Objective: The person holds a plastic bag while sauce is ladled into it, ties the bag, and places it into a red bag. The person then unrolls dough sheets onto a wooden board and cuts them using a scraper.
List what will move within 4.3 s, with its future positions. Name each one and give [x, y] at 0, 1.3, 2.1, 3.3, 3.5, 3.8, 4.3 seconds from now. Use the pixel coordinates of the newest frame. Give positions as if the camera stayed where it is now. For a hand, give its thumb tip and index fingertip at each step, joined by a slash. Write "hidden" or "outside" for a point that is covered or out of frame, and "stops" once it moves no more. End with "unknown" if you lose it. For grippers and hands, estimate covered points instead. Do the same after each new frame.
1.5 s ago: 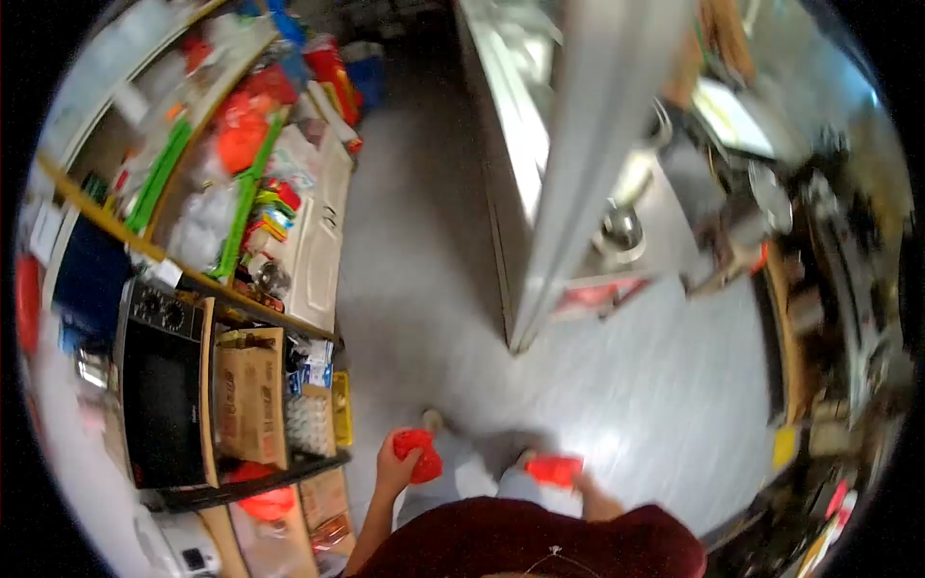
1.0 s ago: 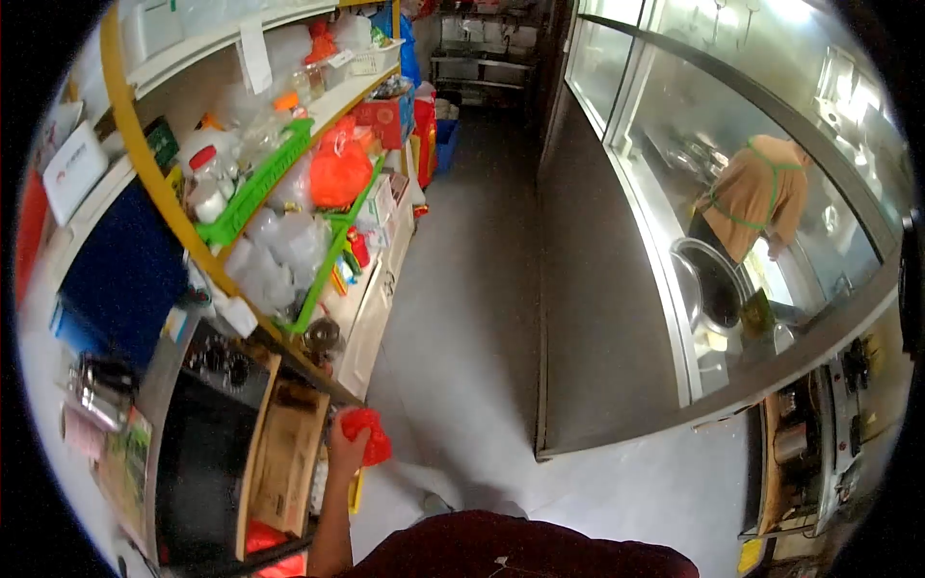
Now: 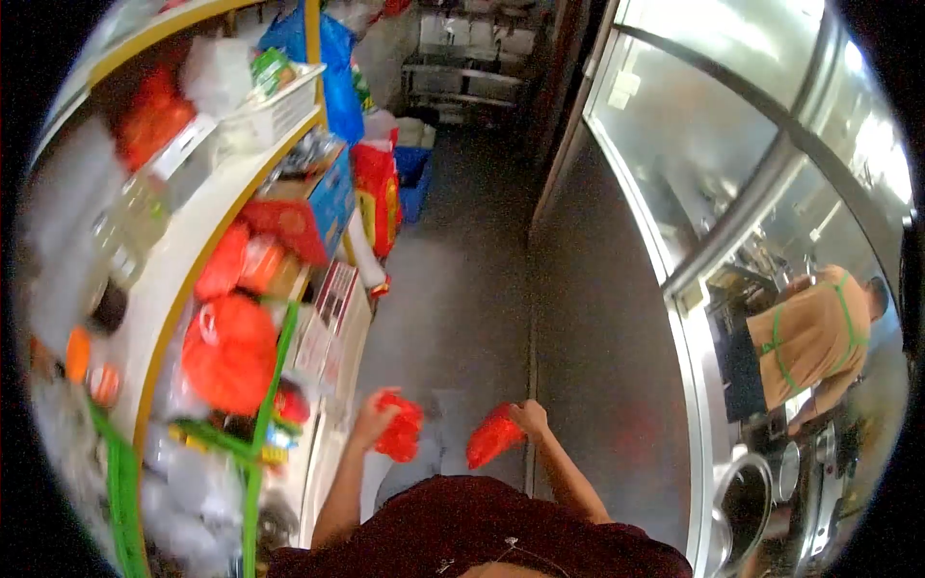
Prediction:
crumpled red plastic bag: [399, 428] [499, 113] [468, 75] [487, 22] [495, 23] [502, 32] [479, 40]
knotted, filled red plastic bag: [493, 435] [500, 97] [459, 63] [497, 26] [504, 27] [509, 31] [502, 36]
left hand: [399, 407]/[400, 392] [508, 106]/[506, 111] [451, 70]/[452, 72] [488, 18]/[489, 19] [494, 18]/[496, 18] [504, 28]/[506, 30] [478, 36]/[475, 37]
right hand: [508, 407]/[519, 416] [523, 104]/[526, 100] [534, 56]/[537, 55] [511, 57]/[510, 58] [514, 54]/[513, 55] [511, 57]/[510, 57] [488, 46]/[487, 47]

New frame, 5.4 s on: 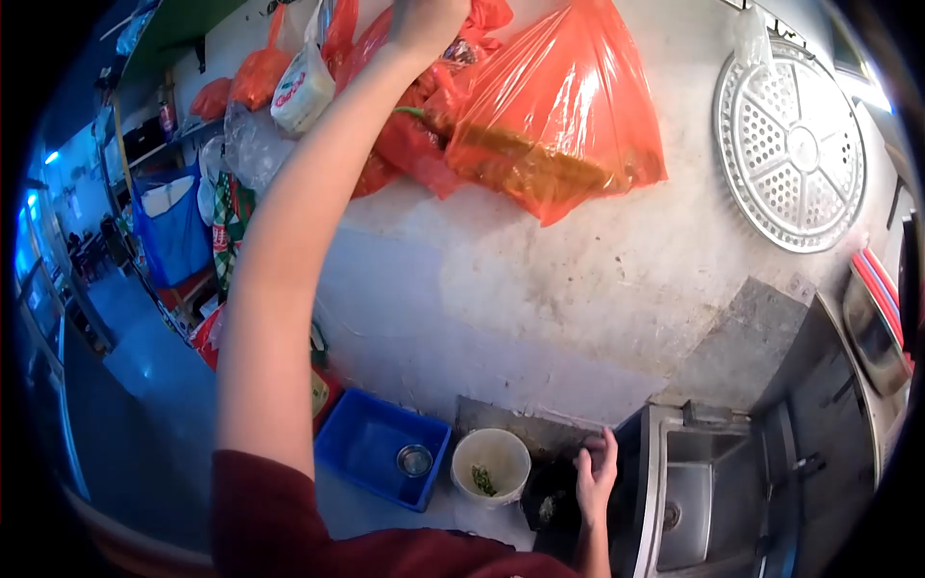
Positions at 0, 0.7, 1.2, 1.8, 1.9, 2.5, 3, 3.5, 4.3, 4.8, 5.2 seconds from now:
crumpled red plastic bag: [481, 22] [465, 63] hidden hidden hidden hidden hidden hidden hidden hidden hidden
left hand: outside [477, 36]/[467, 14] [257, 244]/[247, 231] [149, 440]/[155, 443] [135, 401]/[141, 407] [176, 502]/[184, 510] [102, 357]/[103, 361] [130, 418]/[134, 422] [172, 508]/[177, 507] outside unknown
right hand: [584, 454]/[605, 429] [541, 447]/[551, 426] [381, 427]/[378, 405] [195, 439]/[196, 431] [190, 423]/[190, 415] [120, 351]/[120, 352] [104, 327]/[107, 330] [96, 323]/[99, 324] [87, 391]/[86, 394] [116, 421]/[116, 424] [160, 522]/[161, 524]

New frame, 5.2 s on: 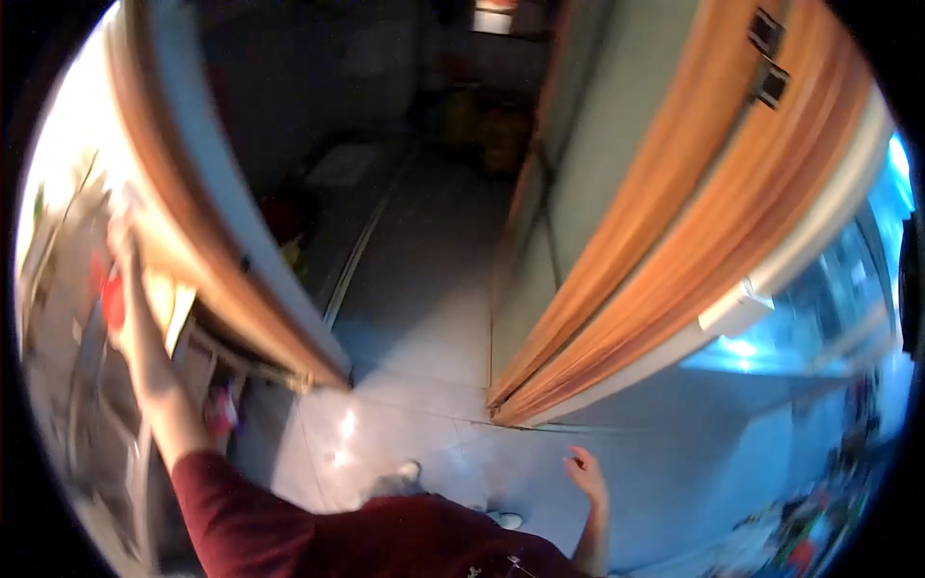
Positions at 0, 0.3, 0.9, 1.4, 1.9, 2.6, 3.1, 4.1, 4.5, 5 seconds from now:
left hand: [153, 212]/[146, 222] [185, 174]/[177, 182] [525, 494]/[517, 494] [635, 445]/[625, 447] [769, 502]/[766, 500] [805, 456]/[802, 455] [827, 436]/[824, 436] [833, 367]/[830, 368] [830, 341]/[828, 343] [824, 316]/[823, 318]
right hand: [567, 461]/[569, 455] [566, 477]/[572, 471] [608, 548]/[613, 543] [735, 534]/[736, 530] [797, 491]/[797, 490] [819, 445]/[817, 447] [841, 422]/[840, 425] [848, 357]/[846, 360] [844, 336]/[842, 337] [834, 310]/[832, 312]

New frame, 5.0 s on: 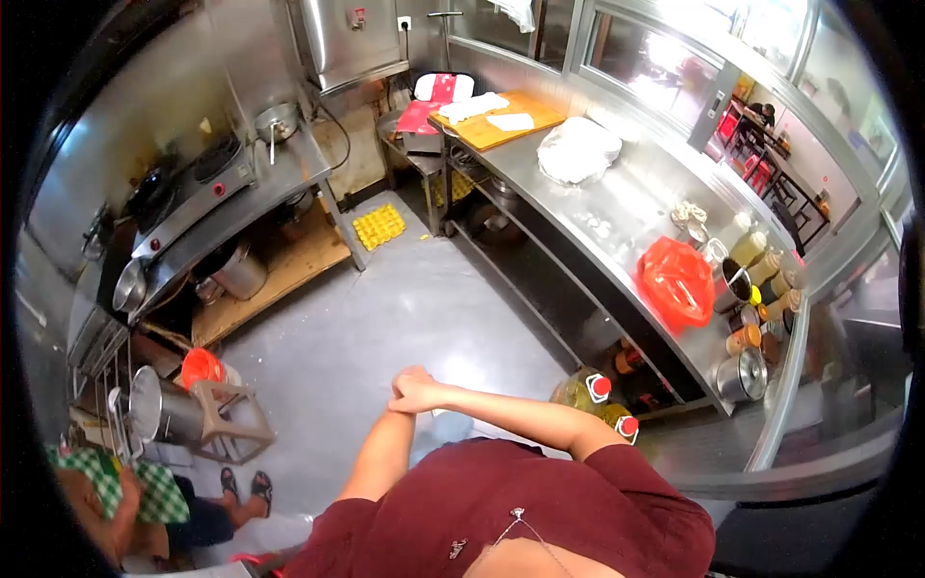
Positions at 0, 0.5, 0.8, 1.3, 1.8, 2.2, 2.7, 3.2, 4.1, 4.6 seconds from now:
left hand: [425, 379]/[424, 386] [418, 266]/[417, 276] [416, 193]/[411, 201] [445, 108]/[444, 104] [447, 105]/[458, 98] [444, 104]/[451, 98] [444, 101]/[446, 98] stops
right hand: [392, 403]/[403, 398] [390, 248]/[401, 250] [418, 182]/[417, 184] [504, 124]/[510, 122] [486, 128]/[501, 119] [467, 106]/[473, 104] [451, 104]/[455, 100] [449, 103]/[453, 98] [455, 100]/[456, 103] [455, 98]/[455, 101]

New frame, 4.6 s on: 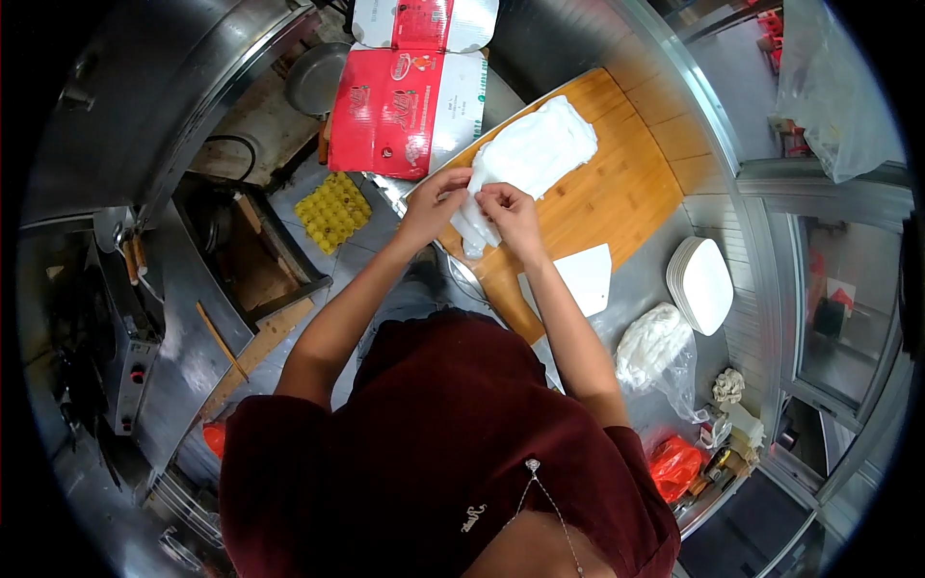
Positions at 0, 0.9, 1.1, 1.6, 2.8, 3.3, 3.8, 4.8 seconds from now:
thin white dough sheet: [522, 166] [526, 164] [527, 165] [529, 165] [536, 161] [561, 155] [621, 131] [695, 258]
left hand: [465, 193]/[470, 173] [472, 195]/[474, 172] [477, 197]/[478, 176] [478, 199]/[479, 179] [504, 212]/[512, 205] [548, 186]/[529, 183] [547, 106]/[535, 127] [657, 222]/[638, 256]
right hand: [482, 196]/[479, 197] [479, 196]/[489, 209] [485, 195]/[494, 211] [495, 201]/[496, 212] [511, 195]/[524, 178] [528, 189]/[539, 169] [665, 126]/[656, 111] [755, 295]/[743, 284]

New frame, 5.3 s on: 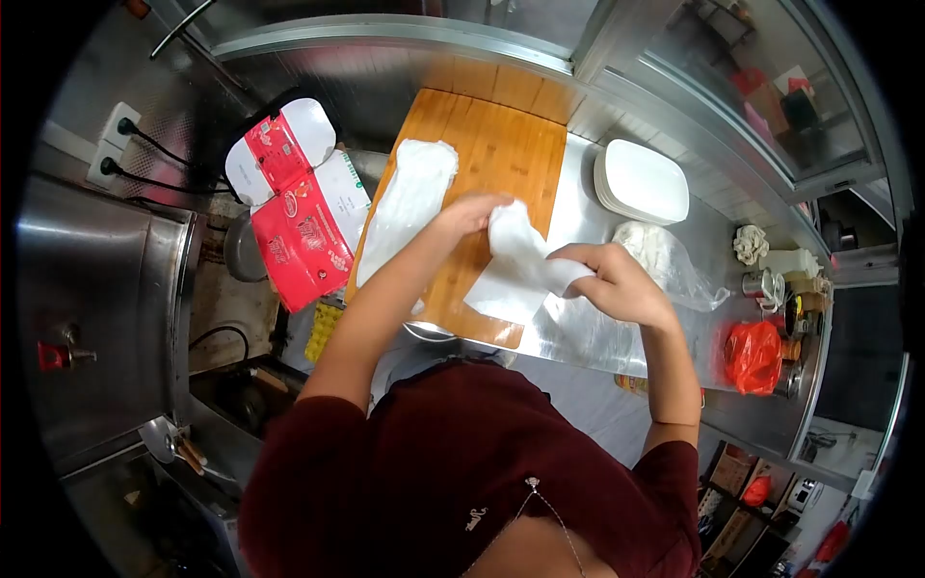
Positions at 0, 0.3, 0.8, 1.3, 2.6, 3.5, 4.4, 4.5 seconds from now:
white plastic dough scraper: [504, 293] [504, 293] [526, 295] [533, 276] [567, 206] [512, 167] [508, 174] [504, 163]
thin white dough sheet: [528, 253] [517, 216] [510, 225] [502, 221] [505, 232] stops
left hand: [512, 197]/[518, 202] [509, 141]/[491, 128] [497, 299]/[501, 265] [501, 289]/[510, 272] [502, 285]/[507, 272] [492, 274]/[498, 264] stops
right hand: [573, 283]/[552, 267] [519, 276]/[510, 247] [547, 286]/[546, 292] [525, 289]/[520, 283] [590, 237]/[586, 225] [544, 185]/[529, 175] [537, 186]/[524, 178] [533, 178]/[522, 172]

